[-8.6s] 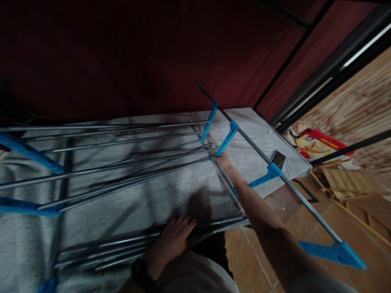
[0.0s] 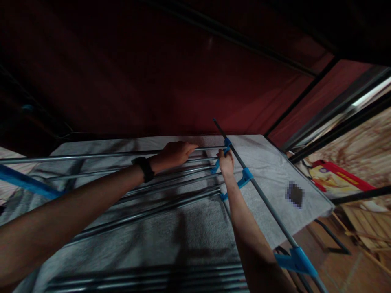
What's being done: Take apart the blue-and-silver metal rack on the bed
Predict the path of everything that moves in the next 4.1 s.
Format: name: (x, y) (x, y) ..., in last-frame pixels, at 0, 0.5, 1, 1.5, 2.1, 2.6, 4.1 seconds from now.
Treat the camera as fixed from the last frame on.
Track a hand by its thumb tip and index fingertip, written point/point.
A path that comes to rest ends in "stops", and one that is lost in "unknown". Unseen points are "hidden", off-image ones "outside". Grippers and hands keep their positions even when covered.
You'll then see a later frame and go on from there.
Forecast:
blue-and-silver rack side frame: hidden (242, 185) (243, 186) (232, 178) stops
blue-and-silver rack side frame: (27, 191) (27, 191) (27, 191) outside outside outside outside
silver metal rod: (113, 155) (144, 154) (146, 158) stops
silver metal rod: hidden (126, 175) (126, 175) (126, 175) (157, 168) (157, 168) (162, 168)
left hand: (192, 150)/(197, 148) (193, 153)/(199, 151) (107, 112)/(111, 99) (18, 195)/(20, 177) (36, 177)/(39, 174) (50, 180)/(43, 173) (57, 181)/(46, 179)

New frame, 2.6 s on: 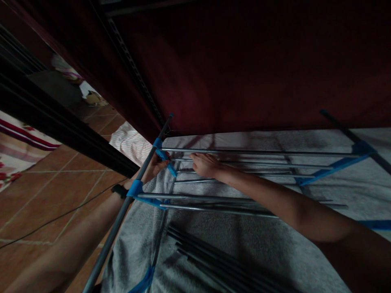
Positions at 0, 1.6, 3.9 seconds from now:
silver metal rod: (247, 163) (249, 163) (255, 166)
left hand: (172, 161)/(167, 156) (175, 162)/(169, 160) (181, 181)/(181, 178)
right hand: (194, 163)/(190, 162) (173, 161)/(172, 163) (201, 180)/(202, 182)

